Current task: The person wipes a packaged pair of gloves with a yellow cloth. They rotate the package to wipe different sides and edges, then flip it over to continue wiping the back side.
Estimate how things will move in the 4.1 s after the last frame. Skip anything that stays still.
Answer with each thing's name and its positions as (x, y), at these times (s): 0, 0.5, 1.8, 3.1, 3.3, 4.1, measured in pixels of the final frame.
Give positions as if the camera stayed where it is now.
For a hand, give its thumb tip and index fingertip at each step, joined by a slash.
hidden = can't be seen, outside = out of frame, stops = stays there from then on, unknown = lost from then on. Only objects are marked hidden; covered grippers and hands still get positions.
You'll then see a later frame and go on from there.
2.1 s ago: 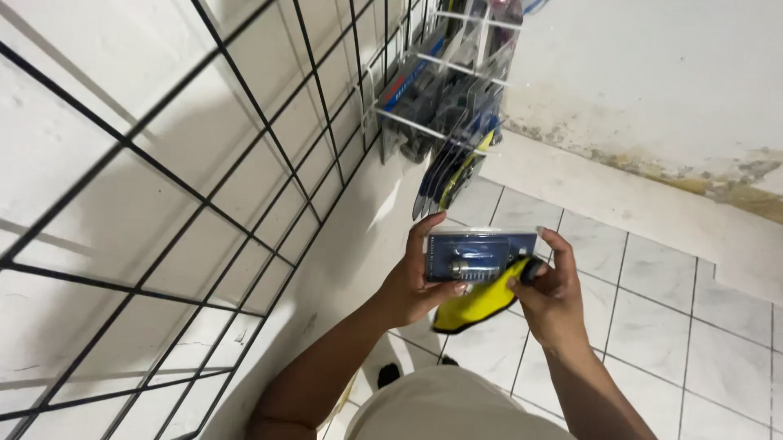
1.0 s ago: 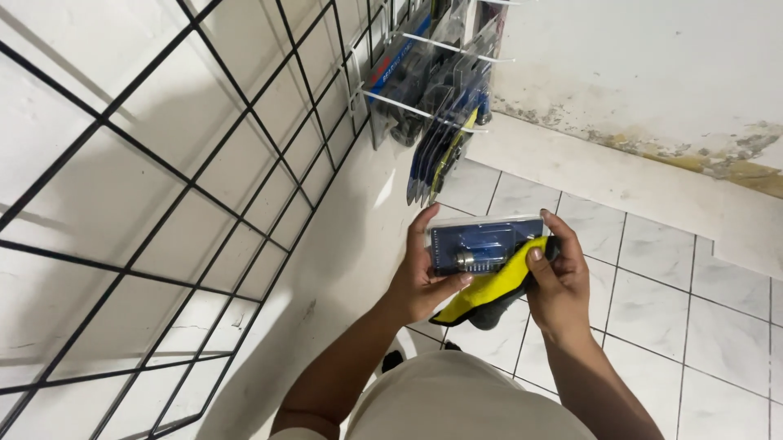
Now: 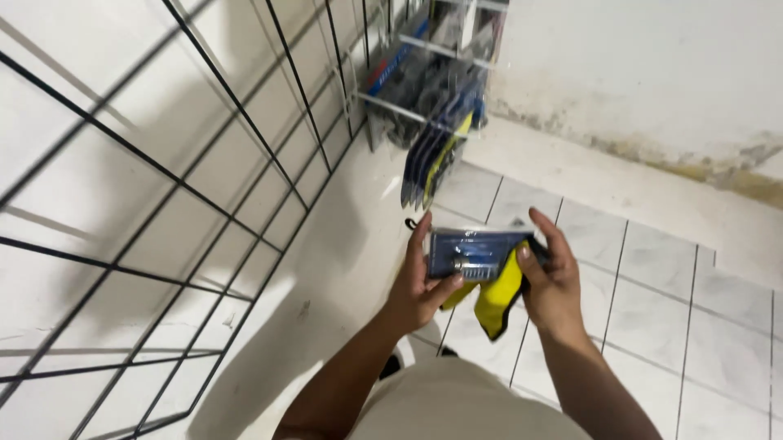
blue blister package: (481, 254) (479, 255) (475, 268) (474, 269) (474, 271) (472, 286)
yellow and gray cloth: (499, 293) (498, 294) (494, 297) (496, 298) (502, 296) (523, 303)
left hand: (460, 279)/(425, 211) (460, 283)/(436, 216) (458, 295)/(446, 233) (456, 292)/(439, 231) (458, 295)/(444, 234) (454, 306)/(460, 242)
right hand: (519, 250)/(534, 211) (516, 244)/(525, 212) (510, 254)/(517, 222) (516, 256)/(527, 213) (515, 263)/(527, 218) (508, 283)/(503, 235)

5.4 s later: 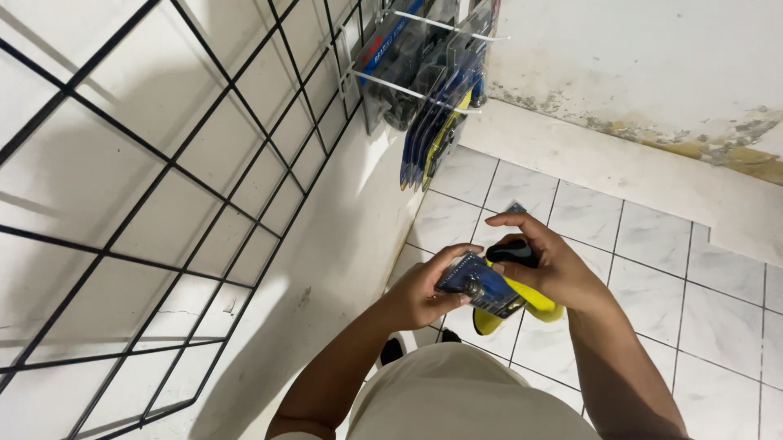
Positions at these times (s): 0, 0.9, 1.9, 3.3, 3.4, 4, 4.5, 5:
blue blister package: (480, 285) (481, 286) (481, 281) (472, 292) (472, 291) (479, 295) (477, 259) (482, 285)
yellow and gray cloth: (524, 287) (527, 290) (534, 291) (507, 296) (507, 295) (516, 300) (519, 270) (525, 279)
left hand: (468, 300)/(482, 249) (464, 301)/(480, 247) (463, 298)/(474, 240) (461, 307)/(481, 245) (460, 309)/(479, 246) (469, 310)/(485, 243) (463, 280)/(453, 212) (456, 268)/(472, 263)
right hand: (500, 271)/(490, 224) (515, 281)/(494, 229) (523, 271)/(506, 265) (509, 288)/(491, 251) (509, 290)/(493, 251) (502, 280)/(501, 250) (518, 260)/(528, 227) (520, 269)/(520, 248)

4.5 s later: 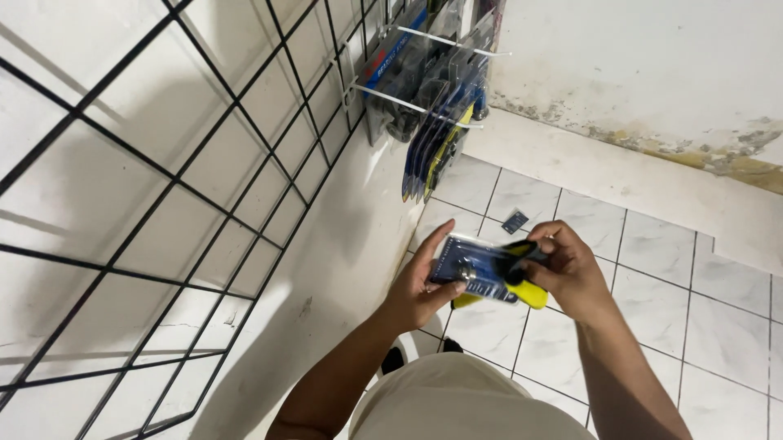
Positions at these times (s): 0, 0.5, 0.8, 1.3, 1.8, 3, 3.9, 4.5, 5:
blue blister package: (477, 269) (483, 294) (486, 294) (488, 266) (490, 284) (487, 278) (486, 282) (485, 280) (483, 289)
left hand: (464, 289)/(453, 221) (457, 277)/(473, 272) (475, 292)/(487, 282) (463, 276)/(476, 262) (474, 287)/(487, 269) (468, 286)/(479, 270) (467, 289)/(478, 274) (465, 286)/(479, 270) (465, 290)/(476, 279)
right hand: (519, 269)/(528, 236) (521, 278)/(521, 257) (523, 271)/(519, 264) (537, 245)/(537, 229) (507, 260)/(514, 223) (512, 244)/(510, 212) (511, 258)/(517, 208) (515, 250)/(523, 208) (507, 265)/(495, 214)

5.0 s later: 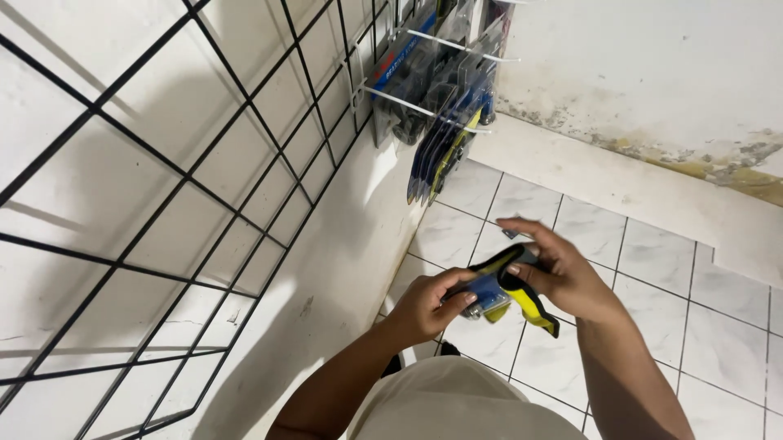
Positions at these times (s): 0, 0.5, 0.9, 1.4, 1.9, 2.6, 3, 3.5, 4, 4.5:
blue blister package: (487, 293) (487, 292) (488, 297) (486, 282) (484, 268) (496, 243) (501, 241) (499, 237) (493, 243) (492, 245)
yellow and gray cloth: (517, 280) (517, 278) (517, 288) (517, 279) (520, 279) (502, 280) (500, 269) (495, 266) (492, 281) (489, 283)
left hand: (469, 295)/(480, 283) (468, 297)/(479, 282) (471, 299)/(482, 286) (467, 293)/(480, 279) (458, 282)/(471, 264) (471, 270)/(475, 248) (475, 273)/(480, 248) (488, 286)/(479, 248) (489, 274)/(481, 265) (492, 267)/(481, 258)
right hand: (511, 271)/(500, 219) (514, 267)/(498, 222) (512, 281)/(497, 231) (524, 253)/(534, 217) (526, 249)/(538, 216) (516, 255)/(542, 204) (511, 255)/(559, 202) (492, 258)/(548, 198) (506, 272)/(529, 214) (503, 277)/(527, 218)

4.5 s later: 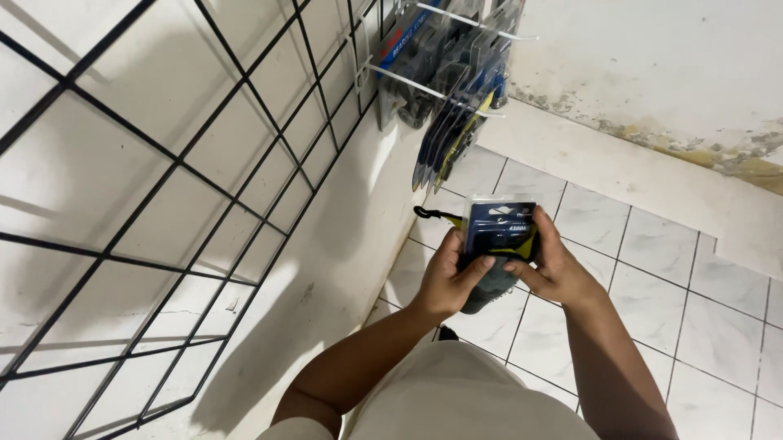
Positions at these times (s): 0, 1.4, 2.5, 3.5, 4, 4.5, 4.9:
yellow and gray cloth: (493, 274) (500, 278) (500, 279) (502, 282) (501, 279) (498, 283) (507, 283)
left hand: (499, 259)/(488, 249) (498, 265)/(492, 253) (474, 259)/(473, 214) (497, 270)/(477, 210) (496, 263)/(482, 207) (481, 261)/(467, 201) (498, 287)/(489, 218)
right hand: (507, 267)/(536, 208) (511, 265)/(517, 233) (512, 264)/(514, 227) (513, 257)/(518, 224) (507, 259)/(513, 233) (510, 268)/(511, 225) (524, 278)/(532, 217)

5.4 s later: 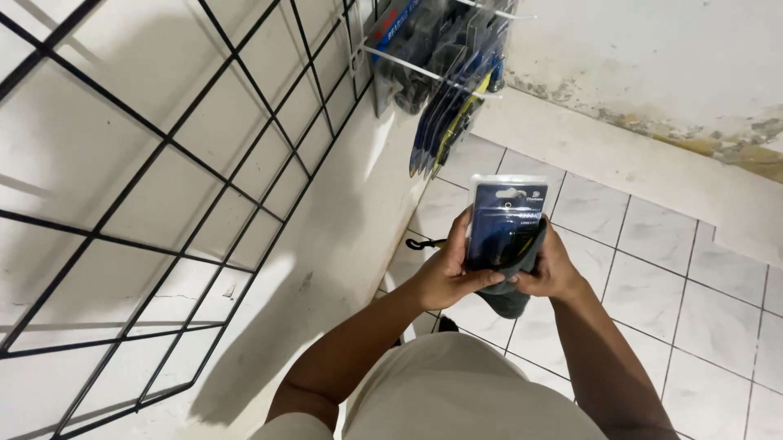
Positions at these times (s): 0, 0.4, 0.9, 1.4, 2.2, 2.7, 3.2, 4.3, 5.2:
blue blister package: (504, 224) (500, 220) (506, 224) (509, 219) (499, 208) (510, 214) (501, 212) (501, 220) (499, 229)
yellow and gray cloth: (511, 275) (501, 274) (501, 275) (499, 272) (496, 261) (502, 266) (499, 257) (493, 261) (490, 273)
left hand: (489, 275)/(476, 199) (482, 271)/(473, 197) (487, 278)/(484, 203) (486, 269)/(487, 204) (483, 240)/(481, 204) (494, 248)/(498, 218) (488, 245)/(491, 212) (487, 246)/(485, 244) (483, 269)/(474, 225)
right hand: (510, 274)/(515, 212) (510, 272)/(518, 204) (508, 279)/(501, 240) (509, 271)/(497, 251) (498, 241)/(502, 233) (519, 232)/(528, 215) (505, 234)/(539, 195) (483, 242)/(516, 214) (512, 235)/(516, 214)

